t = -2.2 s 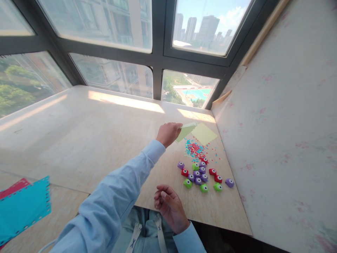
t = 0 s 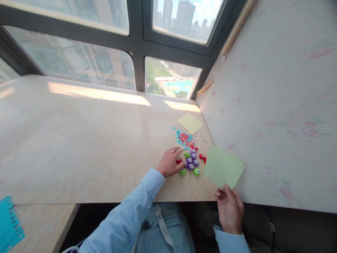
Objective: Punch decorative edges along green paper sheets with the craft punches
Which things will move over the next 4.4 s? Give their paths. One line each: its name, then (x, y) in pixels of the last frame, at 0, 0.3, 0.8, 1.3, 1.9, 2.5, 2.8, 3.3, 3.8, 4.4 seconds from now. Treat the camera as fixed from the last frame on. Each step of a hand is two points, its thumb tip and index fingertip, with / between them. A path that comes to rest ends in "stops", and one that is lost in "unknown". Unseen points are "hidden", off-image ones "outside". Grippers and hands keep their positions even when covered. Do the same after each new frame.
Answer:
light green paper sheet: (223, 167) (193, 172) (149, 167) stops
purple craft punch: (174, 154) (174, 154) (174, 154) (174, 154) (169, 155) (165, 155) (164, 156) (161, 158) stops
left hand: (184, 163)/(185, 151) (175, 158)/(173, 149) (142, 164)/(139, 158) (155, 172)/(156, 159) (158, 171)/(155, 155) (158, 170)/(155, 156) (158, 170)/(155, 156) (158, 170)/(156, 155) (157, 169)/(155, 155) (156, 168)/(155, 155)
right hand: (222, 185)/(225, 189) (202, 185)/(201, 187) (178, 166)/(176, 166) (176, 155)/(171, 151) (171, 155)/(169, 156) (168, 155)/(163, 155) (169, 155)/(162, 155) (162, 160)/(160, 157) stops

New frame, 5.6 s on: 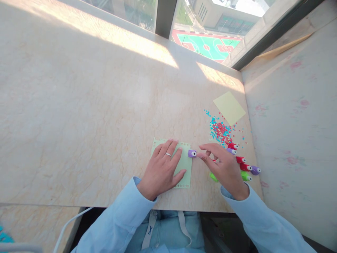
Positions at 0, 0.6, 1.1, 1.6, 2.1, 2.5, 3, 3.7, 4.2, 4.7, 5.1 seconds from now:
purple craft punch: (192, 153) (192, 154) (192, 153) (192, 154) (209, 155) (218, 170) (183, 190) (145, 146) (144, 149) stops
right hand: (199, 153)/(198, 150) (192, 152)/(197, 148) (191, 152)/(194, 145) (195, 155)/(192, 150) (212, 155)/(210, 150) (223, 173)/(218, 162) (195, 194)/(187, 181) (197, 179)/(193, 166) (200, 153)/(195, 141) (203, 153)/(197, 143) (220, 142)/(217, 141)

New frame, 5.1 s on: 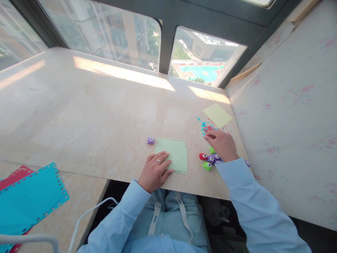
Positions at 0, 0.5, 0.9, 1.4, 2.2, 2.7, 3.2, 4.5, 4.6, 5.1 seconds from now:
left hand: (172, 170)/(172, 163) (172, 167)/(171, 159) (173, 170)/(172, 160) (151, 144)/(152, 136) (151, 143)/(154, 139) (154, 144)/(155, 140) (152, 146)/(154, 142) (150, 144)/(154, 139) stops
right hand: (206, 137)/(205, 137) (187, 152)/(189, 146) (184, 146)/(182, 150) (186, 145)/(185, 151) (186, 146)/(185, 151) (183, 144)/(182, 149) (182, 144)/(180, 148) (171, 158)/(169, 152) stops

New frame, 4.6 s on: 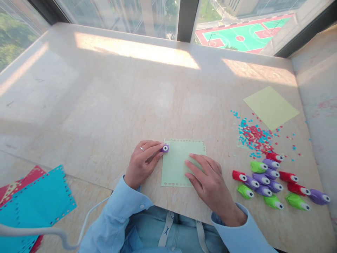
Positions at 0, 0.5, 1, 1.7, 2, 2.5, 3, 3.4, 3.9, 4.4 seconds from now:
light green paper sheet: (184, 162) (184, 162) (184, 162) (184, 162) (184, 162) (184, 162) (184, 162) (184, 162) (187, 163) (192, 165)
purple craft punch: (164, 148) (165, 149) (164, 149) (165, 150) (167, 151) (166, 149) (165, 149) (156, 148) stops
left hand: (161, 153)/(166, 147) (161, 153)/(166, 147) (162, 154)/(166, 146) (168, 142)/(148, 154) (171, 144)/(153, 157) (169, 144)/(161, 158) (170, 142)/(158, 156) (159, 138)/(149, 152) (180, 179)/(174, 165) (181, 180)/(180, 171)
right hand: (189, 173)/(185, 163) (189, 172)/(186, 163) (192, 172)/(188, 163) (205, 183)/(198, 179) (206, 184)/(201, 180) (207, 183)/(201, 180) (202, 180)/(196, 176) (203, 181)/(196, 176) (205, 185)/(200, 177) (213, 188)/(208, 179)

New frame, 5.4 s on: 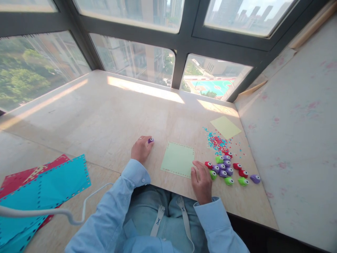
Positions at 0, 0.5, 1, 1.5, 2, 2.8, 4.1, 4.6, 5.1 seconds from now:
purple craft punch: (151, 141) (126, 131) stops
red craft punch: (209, 165) (209, 165) (209, 165) (206, 162) (199, 155) stops
left hand: (151, 142)/(151, 138) (129, 132)/(126, 127) (184, 157)/(185, 148) (188, 166)/(187, 155) stops
right hand: (194, 169)/(192, 163) (194, 169)/(191, 163) (211, 171)/(208, 165) (207, 163)/(205, 163) (200, 156)/(196, 156) stops

